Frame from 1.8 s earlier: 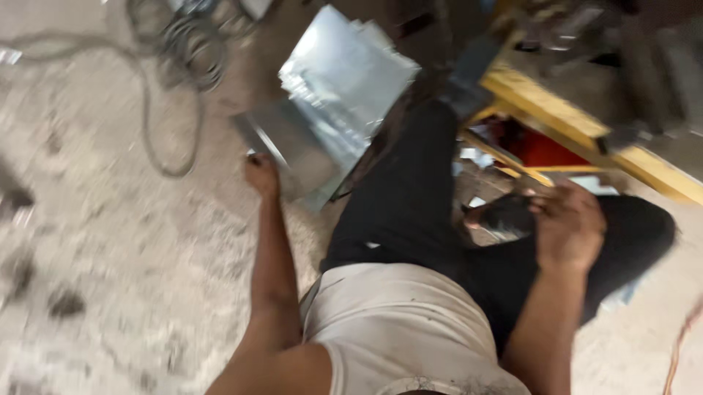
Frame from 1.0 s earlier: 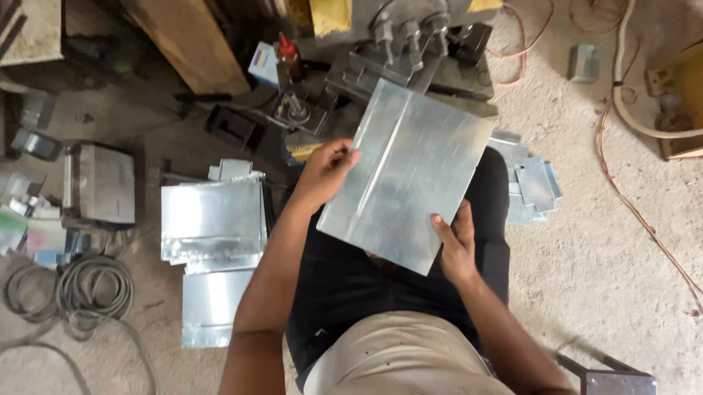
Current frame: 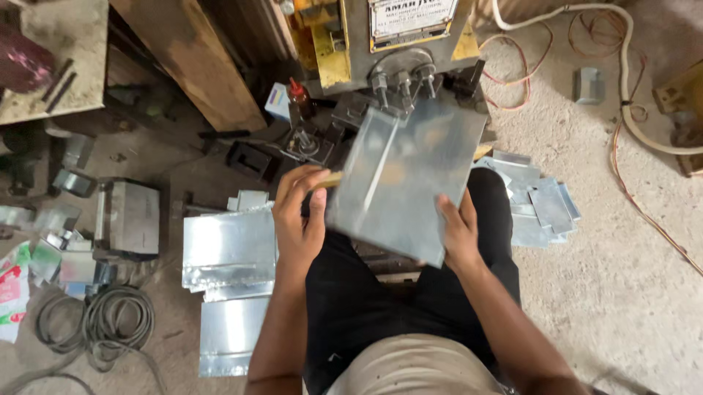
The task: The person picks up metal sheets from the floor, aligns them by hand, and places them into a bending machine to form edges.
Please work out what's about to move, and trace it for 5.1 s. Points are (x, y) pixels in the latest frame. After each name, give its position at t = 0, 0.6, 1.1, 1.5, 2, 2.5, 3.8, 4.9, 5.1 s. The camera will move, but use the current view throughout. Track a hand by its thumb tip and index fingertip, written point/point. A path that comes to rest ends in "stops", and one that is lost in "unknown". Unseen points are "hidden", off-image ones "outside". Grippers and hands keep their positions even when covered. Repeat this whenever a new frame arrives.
galvanized metal sheet: (406, 181) (415, 192) (418, 184) (435, 150) (434, 156) (424, 212) (402, 176) (418, 174) (424, 167)
left hand: (322, 188)/(323, 171) (382, 219)/(389, 207) (402, 212)/(388, 198) (390, 161)/(381, 156) (389, 155)/(382, 148) (326, 210)/(359, 194) (358, 201)/(358, 187) (388, 184)/(382, 174) (392, 172)/(382, 164)
right hand: (440, 196)/(443, 175) (503, 200)/(475, 184) (480, 206)/(473, 187) (488, 172)/(487, 158) (488, 163)/(487, 150) (476, 182)/(472, 173) (430, 168)/(426, 166) (472, 187)/(470, 181) (478, 172)/(471, 168)

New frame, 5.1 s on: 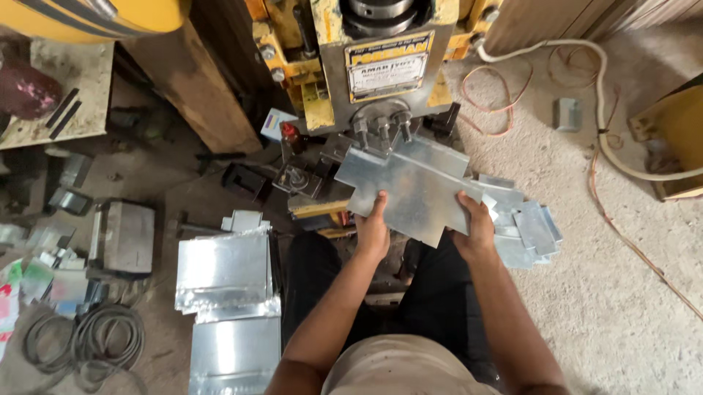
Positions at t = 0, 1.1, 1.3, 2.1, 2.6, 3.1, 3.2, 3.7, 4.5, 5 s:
galvanized metal sheet: (412, 187) hidden hidden hidden hidden hidden hidden hidden (497, 201) (497, 201)
galvanized metal sheet: (235, 358) (235, 358) (234, 346) (233, 337) (233, 337) (229, 341) (233, 338) (235, 350) (301, 255) (399, 222)
left hand: (382, 192)/(374, 183) (231, 350)/(212, 368) (245, 369)/(224, 389) (272, 312)/(253, 303) (272, 330)/(255, 314) (275, 341)/(254, 328) (263, 351)/(237, 351) (238, 368)/(234, 387) (267, 274)/(254, 267) (351, 219)/(335, 186)
right hand: (461, 192)/(456, 188) (509, 216)/(503, 208) (467, 215)/(462, 208) (381, 244)/(374, 246) (378, 241)/(371, 243) (371, 241)/(364, 245) (371, 240)/(365, 244) (368, 245)/(364, 248) (396, 266)/(382, 253) (439, 245)/(437, 235)

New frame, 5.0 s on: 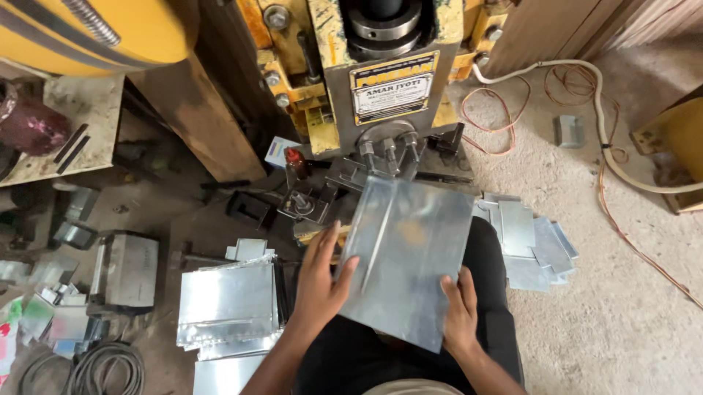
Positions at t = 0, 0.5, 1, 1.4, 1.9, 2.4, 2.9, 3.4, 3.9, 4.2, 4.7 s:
galvanized metal sheet: (406, 261) (389, 222) (394, 229) (409, 265) (424, 213) (419, 210) (399, 258) (392, 244) (390, 218) (389, 222) (395, 232)
left hand: (354, 257)/(336, 222) (391, 319)/(376, 269) (316, 258)/(316, 233) (358, 270)/(358, 255) (377, 223)/(362, 217) (376, 213)/(367, 201) (323, 268)/(340, 241) (342, 282)/(338, 264) (342, 239)/(336, 229) (313, 248)/(326, 228) (358, 242)/(361, 232)
right hand: (445, 277)/(442, 266) (429, 232)/(429, 220) (432, 239)/(434, 227) (450, 215)/(429, 220) (463, 220)/(466, 215) (459, 212)/(459, 207) (445, 205)/(430, 215) (426, 272)/(422, 247) (411, 225)/(408, 225) (413, 230)/(412, 221) (494, 210)/(441, 206)

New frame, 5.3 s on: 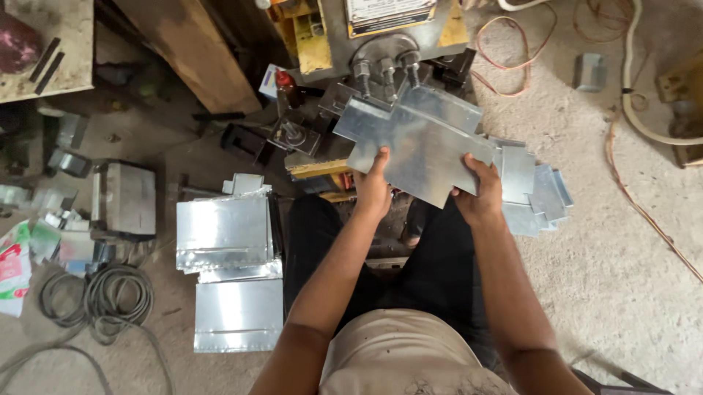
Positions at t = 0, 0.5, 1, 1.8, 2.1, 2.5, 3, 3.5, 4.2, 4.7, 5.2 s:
galvanized metal sheet: (417, 143) (437, 138) hidden hidden hidden hidden hidden hidden hidden hidden hidden
galvanized metal sheet: (238, 316) (238, 316) (238, 316) (234, 308) (226, 308) (233, 302) (224, 309) (224, 303) (234, 305) (219, 312) (238, 323)
left hand: (384, 151)/(376, 141) (383, 154)/(382, 146) (248, 300)/(226, 323) (253, 319)/(238, 347) (251, 321)/(238, 347) (244, 315)/(238, 325) (279, 272)/(259, 263) (276, 274)/(267, 266) (252, 326)/(246, 342) (229, 348)/(219, 359) (251, 346)/(237, 368)
right hand: (469, 155)/(466, 150) (481, 166)/(485, 163) (533, 179)/(523, 170) (470, 169)/(462, 163) (459, 171)/(454, 171) (441, 178)/(432, 177) (437, 177)/(429, 180) (432, 180)/(424, 183) (427, 179)/(421, 181) (430, 182)/(423, 185) (412, 182)/(406, 187)

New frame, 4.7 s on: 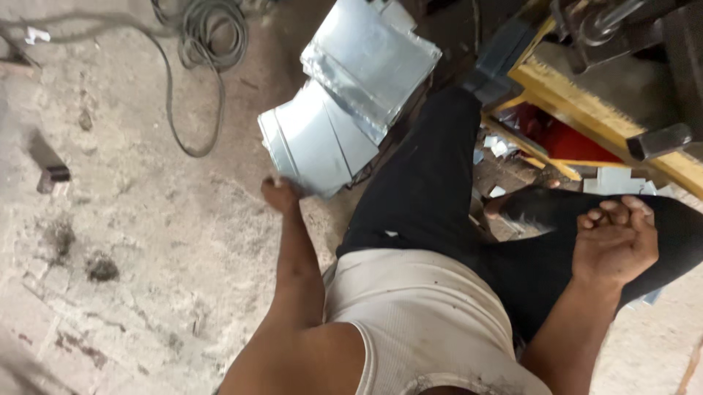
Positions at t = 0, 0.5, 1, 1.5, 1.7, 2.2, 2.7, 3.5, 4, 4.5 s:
galvanized metal sheet: (308, 143) (310, 166) (278, 93) (546, 79) (591, 181) (636, 137) (680, 157) (594, 192) (625, 188) (668, 174)
left hand: (280, 172)/(266, 173) (296, 185)/(273, 192) (251, 106)/(249, 94) (458, 57)/(456, 48) (552, 119)/(565, 99) (615, 205)/(651, 195) (618, 158)/(640, 155) (562, 139)/(565, 90) (574, 180)/(567, 149) (644, 150)/(623, 124)
right hand: (641, 215)/(628, 210) (624, 199)/(607, 197) (564, 189)/(551, 181) (576, 219)/(560, 180) (563, 237)/(590, 219) (686, 175)/outside (674, 186)/(702, 174) (647, 224)/(669, 200) outside/(701, 233) outside

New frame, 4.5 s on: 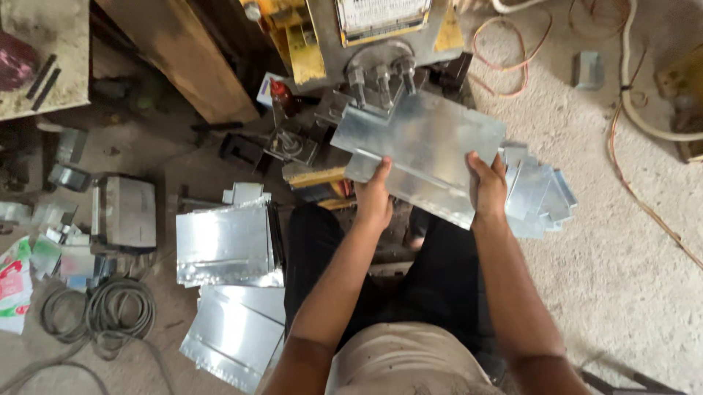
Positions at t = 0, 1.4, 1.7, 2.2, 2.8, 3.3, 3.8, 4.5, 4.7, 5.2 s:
galvanized metal sheet: (421, 156) (389, 163) (394, 160) (397, 232) (402, 158) (410, 152) (408, 148) hidden hidden hidden
galvanized metal sheet: (231, 337) (231, 337) (231, 337) (231, 337) (231, 337) (231, 337) (231, 337) (232, 332) (238, 327) (175, 334)
left hand: (387, 161)/(375, 152) (335, 191)/(337, 174) (337, 187)/(337, 171) (307, 218)/(344, 200) (358, 171)/(349, 162) (367, 159)/(354, 151) (368, 151)/(358, 151) (230, 350)/(209, 373) (242, 351)/(226, 369) (172, 369)/(179, 378)
right hand: (473, 158)/(476, 143) (421, 163)/(417, 157) (424, 155)/(419, 150) (431, 207)/(420, 200) (459, 175)/(449, 166) (464, 159)/(455, 154) (464, 156)/(454, 154) (528, 194)/(515, 189) (502, 183)/(488, 182) (425, 217)/(418, 214)

